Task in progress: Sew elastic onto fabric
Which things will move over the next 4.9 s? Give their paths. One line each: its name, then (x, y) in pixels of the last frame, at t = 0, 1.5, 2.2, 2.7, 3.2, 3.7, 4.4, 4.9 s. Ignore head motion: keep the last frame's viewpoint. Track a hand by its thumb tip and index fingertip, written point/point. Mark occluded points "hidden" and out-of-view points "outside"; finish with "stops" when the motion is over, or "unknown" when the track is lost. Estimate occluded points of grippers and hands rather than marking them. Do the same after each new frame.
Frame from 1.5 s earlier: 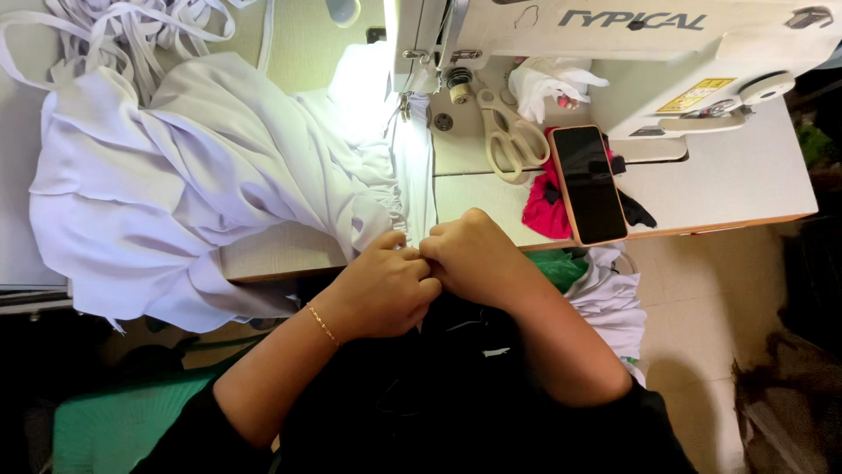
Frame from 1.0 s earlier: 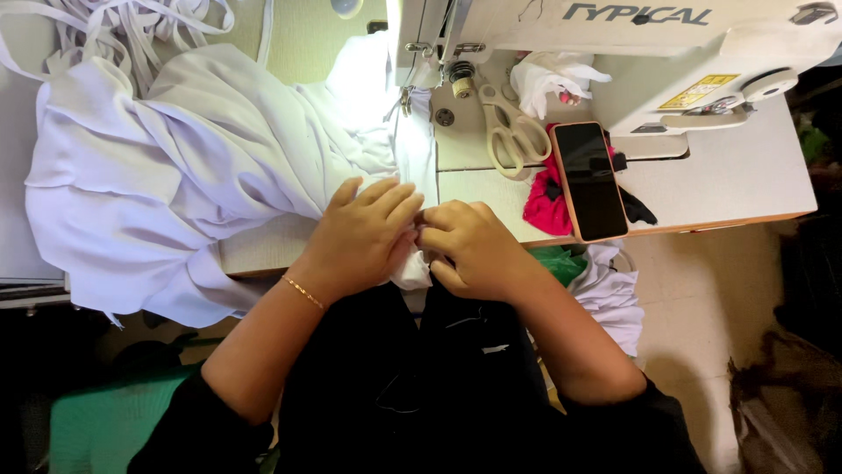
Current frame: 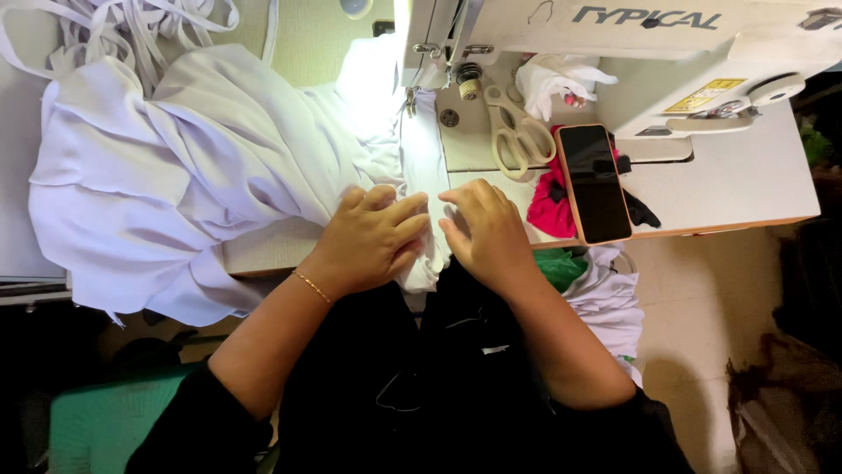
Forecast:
white gathered fabric garment: (247, 174) (245, 165) (243, 161) (240, 157) (236, 153) (229, 153) (235, 147) (251, 162)
left hand: (419, 244)/(429, 216) (412, 213)/(431, 180) (401, 188)/(411, 160) (399, 161)/(412, 137) (372, 214)/(360, 189) (344, 231)/(318, 208) (318, 194)/(309, 200) (209, 179)/(204, 190)
right hand: (443, 221)/(442, 197) (446, 226)/(423, 201) (442, 214)/(419, 178) (440, 185)/(417, 145) (443, 177)/(428, 161) (379, 194)/(366, 155) (429, 193)/(438, 202) (489, 157)/(497, 166)

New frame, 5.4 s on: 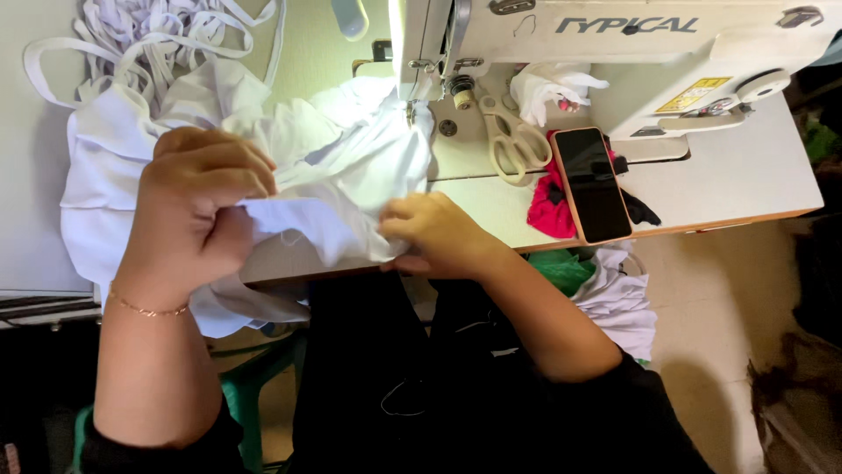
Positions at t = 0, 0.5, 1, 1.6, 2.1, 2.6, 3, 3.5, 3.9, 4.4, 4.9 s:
white gathered fabric garment: (276, 171) (259, 184) (250, 183) stops
left hand: (235, 208)/(261, 217) (362, 213)/(368, 185) (376, 246)/(375, 206) (367, 229)/(362, 228) (429, 268)/(432, 281) (412, 239)/(428, 199) (412, 238)/(424, 214) (405, 244)/(413, 207) (405, 242)/(413, 215) (404, 243)/(423, 210) (404, 246)/(415, 227)
right hand: (393, 267)/(389, 238) (428, 238)/(441, 222) (439, 222)/(448, 227) (433, 230)/(447, 218) (445, 232)/(450, 247) (422, 253)/(432, 252) (437, 219)/(445, 217) (436, 231)/(424, 229) (445, 236)/(431, 224) (425, 189)/(435, 158) (441, 212)/(420, 206)

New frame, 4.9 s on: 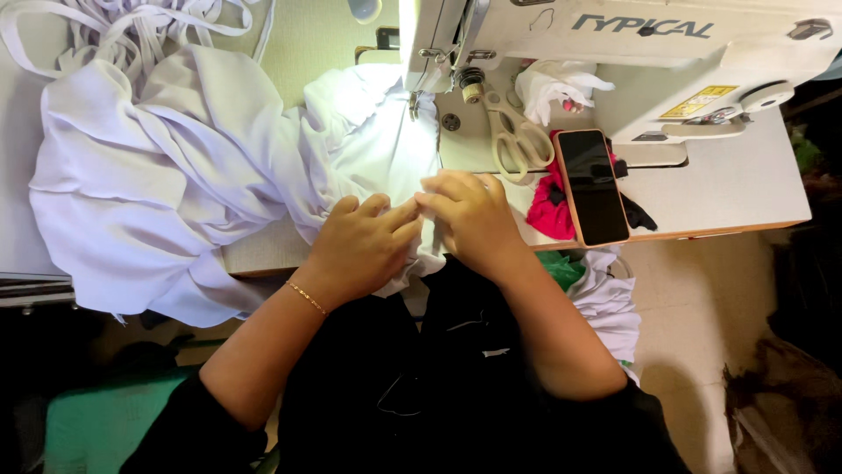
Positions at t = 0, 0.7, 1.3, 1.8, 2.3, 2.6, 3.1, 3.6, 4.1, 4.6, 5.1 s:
white gathered fabric garment: (247, 176) (248, 173) (245, 168) (246, 159) (243, 160) (243, 159) (246, 161) (244, 168) (242, 172) (242, 167) (240, 161)
left hand: (402, 243)/(414, 224) (401, 249)/(422, 201) (403, 231)/(426, 182) (394, 205)/(416, 174) (395, 172)/(415, 149) (397, 158)/(409, 139) (362, 209)/(354, 206) (365, 227)/(363, 229) (362, 246)/(344, 216) (350, 257)/(339, 226) (381, 262)/(396, 211)
right hand: (441, 209)/(420, 203) (450, 248)/(427, 221) (453, 234)/(428, 203) (443, 214)/(422, 181) (443, 183)/(420, 150) (445, 170)/(421, 137) (402, 184)/(417, 170) (448, 177)/(457, 157) (423, 203)/(379, 164) (388, 238)/(396, 228) (398, 234)/(408, 229)

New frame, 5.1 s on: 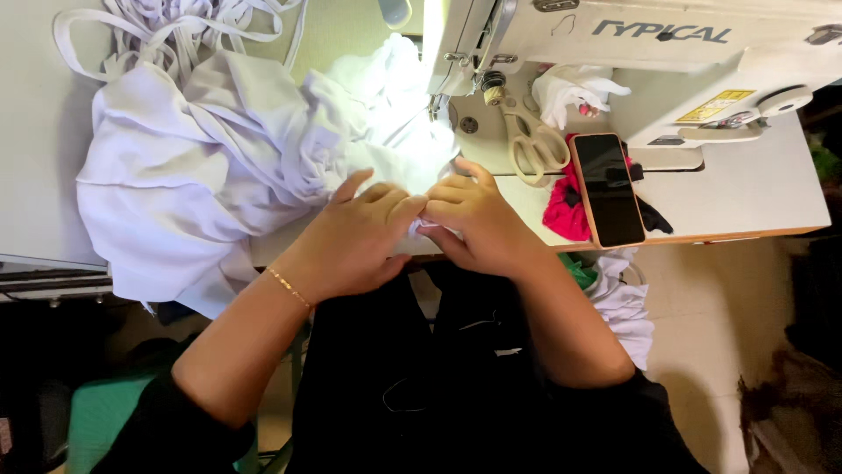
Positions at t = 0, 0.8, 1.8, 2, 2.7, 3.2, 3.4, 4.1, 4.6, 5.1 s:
white gathered fabric garment: (270, 161) (281, 194) (288, 227) (292, 229) (298, 227) (308, 230) (296, 224) (293, 204) stops
left hand: (399, 261)/(416, 211) (397, 337)/(394, 340) (401, 396)/(396, 406) (409, 425)/(403, 439) (422, 395)/(422, 416) (440, 415)/(428, 417) (459, 301)/(447, 278) (431, 239)/(440, 199) (430, 244)/(433, 207) (429, 251)/(439, 206)
right hand: (418, 233)/(427, 228) (482, 239)/(467, 232) (479, 247)/(471, 246) (482, 250)/(457, 250) (448, 286)/(445, 291) (451, 295)/(442, 297) (453, 296)/(454, 295) (451, 296)/(450, 289) (422, 307)/(420, 295) (451, 293)/(447, 283)

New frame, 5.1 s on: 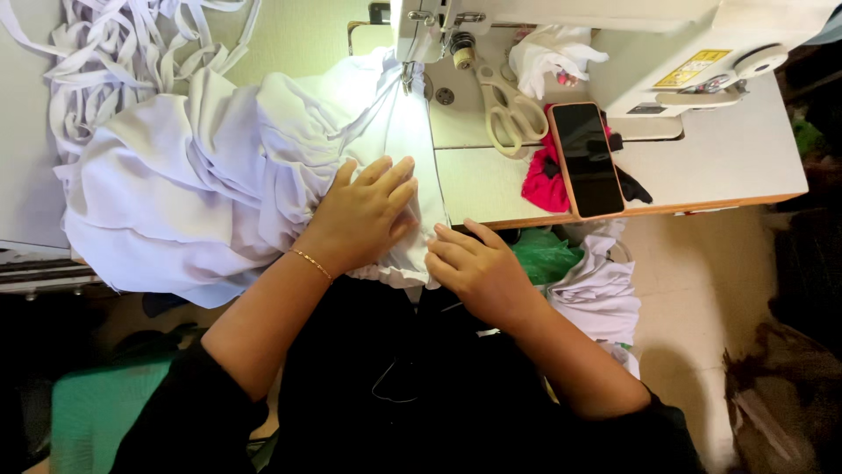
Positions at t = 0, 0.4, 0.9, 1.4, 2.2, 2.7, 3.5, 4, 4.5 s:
white gathered fabric garment: (261, 182) (265, 180) (262, 176) (258, 173) (258, 172) (255, 175) (254, 174) (264, 184) (275, 202)
left hand: (408, 224)/(417, 179) (420, 225)/(433, 180) (417, 205)/(430, 163) (415, 215)/(425, 172) (408, 215)/(418, 176) (408, 217)/(422, 179) (406, 215)/(406, 198) (389, 291)/(397, 307) (393, 346)/(395, 367)
right hand: (430, 265)/(425, 255) (445, 264)/(437, 256) (447, 232)/(439, 226) (427, 241)/(429, 236) (433, 224)/(417, 216) (464, 190)/(455, 180) (462, 193)/(450, 174) (433, 214)/(419, 211) (415, 251)/(408, 251)

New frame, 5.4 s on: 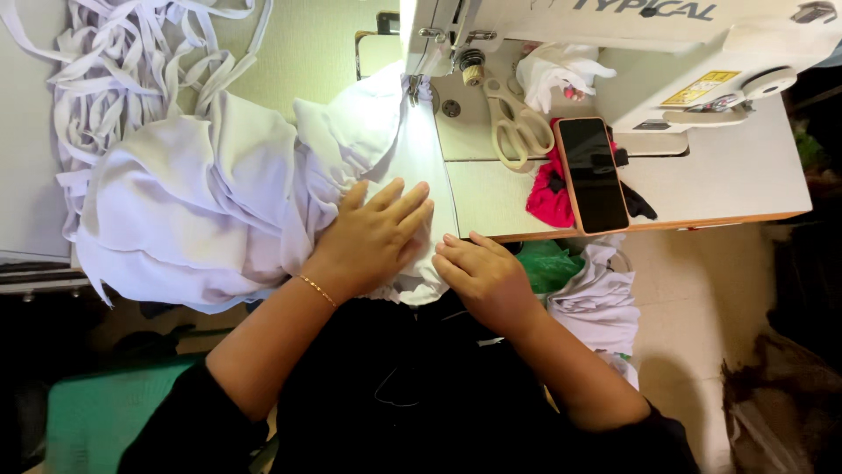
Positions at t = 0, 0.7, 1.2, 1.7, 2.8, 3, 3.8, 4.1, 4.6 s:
white gathered fabric garment: (270, 200) (269, 197) (264, 187) (258, 181) (250, 160) (248, 158) (267, 182) stops
left hand: (418, 245)/(431, 204) (420, 226)/(436, 189) (408, 207)/(431, 169) (403, 202)/(427, 167) (395, 151)/(411, 124) (390, 153)/(394, 130) (426, 280)/(403, 275) (398, 230)/(395, 207) (397, 228)/(397, 214)
right hand: (442, 268)/(430, 260) (453, 237)/(447, 228) (442, 218)/(437, 209) (429, 205)/(426, 199) (432, 149)/(424, 153) (426, 145)/(413, 139) (429, 219)/(417, 209) (438, 207)/(424, 195) (420, 203)/(412, 199)

